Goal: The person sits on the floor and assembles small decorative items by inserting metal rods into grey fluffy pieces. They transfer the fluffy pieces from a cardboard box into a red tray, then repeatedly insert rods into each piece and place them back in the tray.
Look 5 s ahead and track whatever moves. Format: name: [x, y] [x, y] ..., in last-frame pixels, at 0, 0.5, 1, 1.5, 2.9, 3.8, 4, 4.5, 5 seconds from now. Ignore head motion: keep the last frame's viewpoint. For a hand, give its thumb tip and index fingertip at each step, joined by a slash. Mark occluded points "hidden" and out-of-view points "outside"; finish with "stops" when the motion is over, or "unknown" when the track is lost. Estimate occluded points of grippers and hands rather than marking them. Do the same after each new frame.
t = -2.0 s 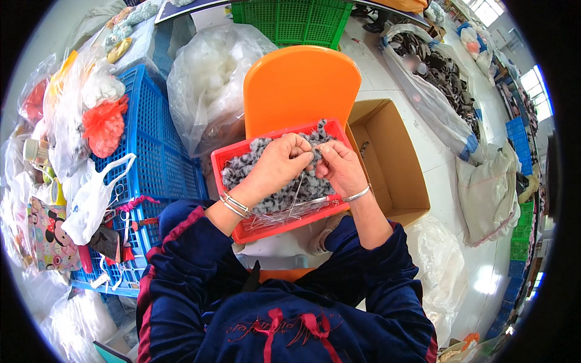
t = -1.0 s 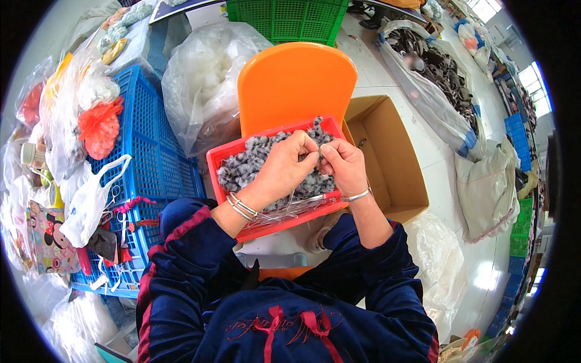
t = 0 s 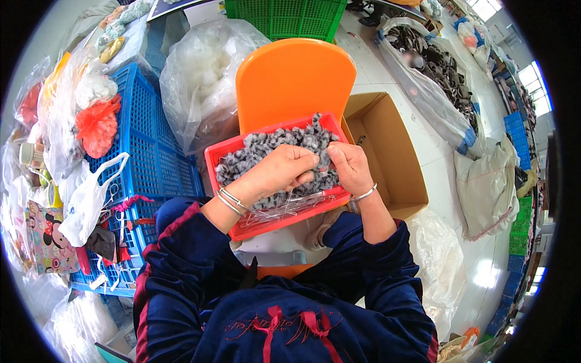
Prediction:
grey striped fluffy piece: [324, 159] [332, 160] [346, 151] [359, 142] [359, 142] hidden hidden hidden hidden
grey striped fluffy piece: hidden hidden hidden hidden [282, 138] [262, 184] [249, 194] [219, 212] [210, 223]
thin metal rod: [290, 198] [289, 200] [293, 186] [298, 180] hidden hidden hidden hidden hidden
left hand: [317, 159]/[312, 175] [323, 159]/[321, 174] [303, 140]/[311, 143] [299, 142]/[306, 148] [294, 149]/[298, 151] [282, 188]/[286, 181] [266, 198]/[270, 189] [244, 216]/[248, 201] [236, 226]/[244, 215]
right hand: [330, 148]/[334, 162] [341, 148]/[344, 162] [335, 154]/[340, 159] [310, 156]/[308, 164] [313, 156]/[310, 148] [298, 185]/[300, 180] [301, 195]/[293, 193] [262, 223]/[263, 220] [257, 236]/[264, 231]

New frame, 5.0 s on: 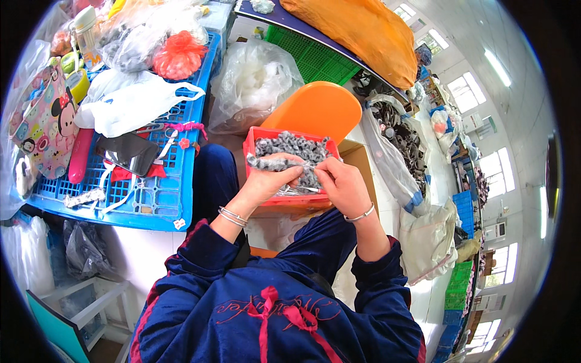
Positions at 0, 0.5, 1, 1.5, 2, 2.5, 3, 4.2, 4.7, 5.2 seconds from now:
grey striped fluffy piece: [275, 164] [292, 170] [290, 165] [303, 173] [301, 171] [305, 177] [304, 194] [301, 182] [303, 188] [307, 188]
left hand: [299, 169]/[302, 165] [315, 179]/[314, 181] [311, 176]/[311, 178] [322, 185]/[319, 191] [319, 181]/[319, 185] [323, 184]/[322, 191] [327, 189]/[325, 187] [322, 182]/[325, 179] [327, 188]/[329, 184] [318, 185]/[321, 185]
right hand: [319, 173]/[321, 173] [332, 184]/[336, 186] [326, 188]/[324, 190] [326, 188]/[324, 193] [334, 193]/[332, 193] [332, 193]/[329, 192] [330, 189]/[330, 191] [335, 185]/[329, 188] [336, 185]/[333, 191] [334, 186]/[331, 192]

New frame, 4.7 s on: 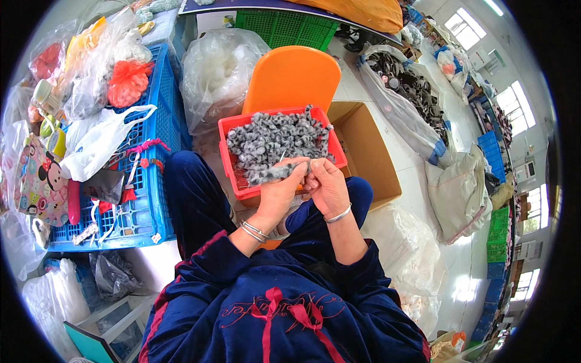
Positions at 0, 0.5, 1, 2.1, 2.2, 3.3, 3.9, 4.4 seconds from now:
grey striped fluffy piece: [276, 172] [286, 171] [355, 132] hidden hidden hidden hidden hidden
left hand: [303, 167]/[307, 161] [296, 165]/[301, 164] [276, 153]/[277, 146] [273, 162]/[277, 161] [271, 159]/[277, 158] [269, 162]/[271, 156] stops
right hand: [316, 161]/[314, 168] [318, 160]/[316, 169] [375, 137]/[372, 137] [283, 142]/[288, 151] [284, 145]/[291, 154] [287, 156]/[285, 154] [282, 158]/[282, 155] [280, 158]/[282, 156]

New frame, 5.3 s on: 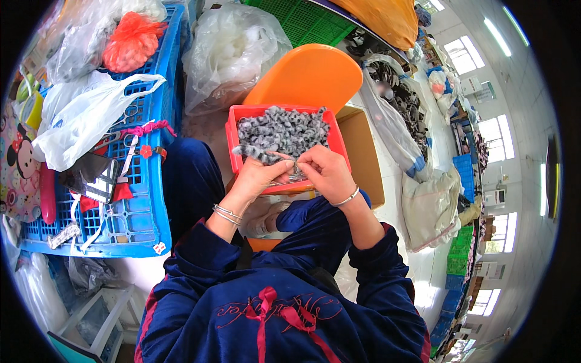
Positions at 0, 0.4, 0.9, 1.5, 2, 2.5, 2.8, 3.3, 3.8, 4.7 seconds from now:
grey striped fluffy piece: [259, 153] [259, 161] [260, 162] [263, 164] [267, 161] [267, 154] [261, 150] [267, 159] [270, 161] [276, 174]
right hand: [303, 166]/[303, 164] [310, 163]/[313, 162] [311, 164]/[312, 163] [312, 169]/[314, 168] [306, 174]/[308, 174] [302, 171]/[302, 171] [326, 172]/[325, 174] [318, 170]/[312, 172] [310, 170]/[308, 173] [299, 168]/[303, 169]

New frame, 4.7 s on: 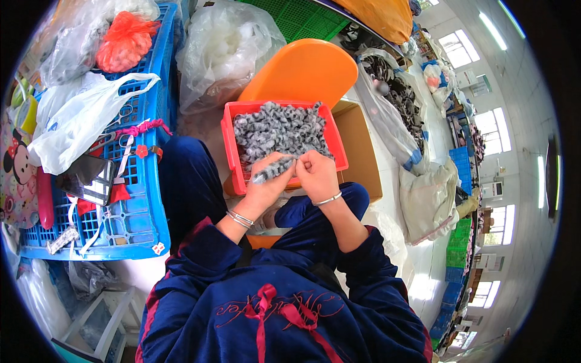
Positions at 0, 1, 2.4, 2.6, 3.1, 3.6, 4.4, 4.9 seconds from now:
grey striped fluffy piece: [273, 170] [263, 162] [300, 147] [351, 124] hidden hidden hidden hidden
left hand: [294, 165]/[292, 163] [285, 154]/[292, 149] [294, 164]/[299, 157] [285, 155]/[293, 151] [292, 165]/[299, 166] [291, 158]/[294, 152] [287, 159]/[288, 168] [287, 156]/[289, 160]
right hand: [296, 164]/[300, 165] [299, 151]/[293, 158] [326, 150]/[323, 157] [371, 142]/[363, 145] [313, 141]/[315, 136] [297, 156]/[294, 158] [281, 173]/[281, 169] [279, 174]/[277, 171]

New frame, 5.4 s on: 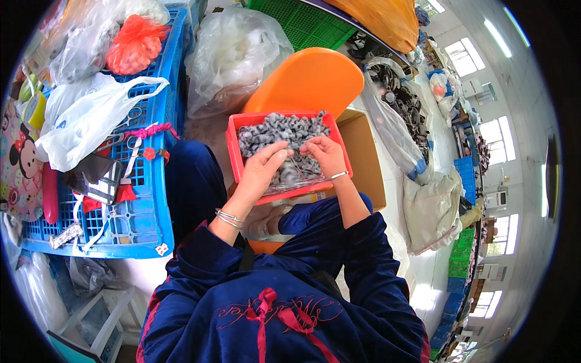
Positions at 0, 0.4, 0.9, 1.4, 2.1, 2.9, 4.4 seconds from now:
grey striped fluffy piece: [287, 167] [280, 165] [285, 166] [281, 170] [283, 171] [283, 186] [286, 159]
bent metal wire: [300, 154] [308, 148] [307, 152] [292, 163] [300, 170] [300, 176] [307, 155]
left hand: [284, 156]/[286, 144] [279, 156]/[281, 150] [281, 156]/[286, 154] [283, 158]/[283, 160] [290, 163]/[289, 168] [293, 170]/[290, 177] [294, 165]/[294, 172]
right hand: [308, 145]/[305, 144] [329, 129]/[322, 129] [335, 139]/[329, 138] [297, 170]/[299, 161] [310, 174]/[307, 181] [304, 185]/[306, 190] [302, 168]/[298, 172]

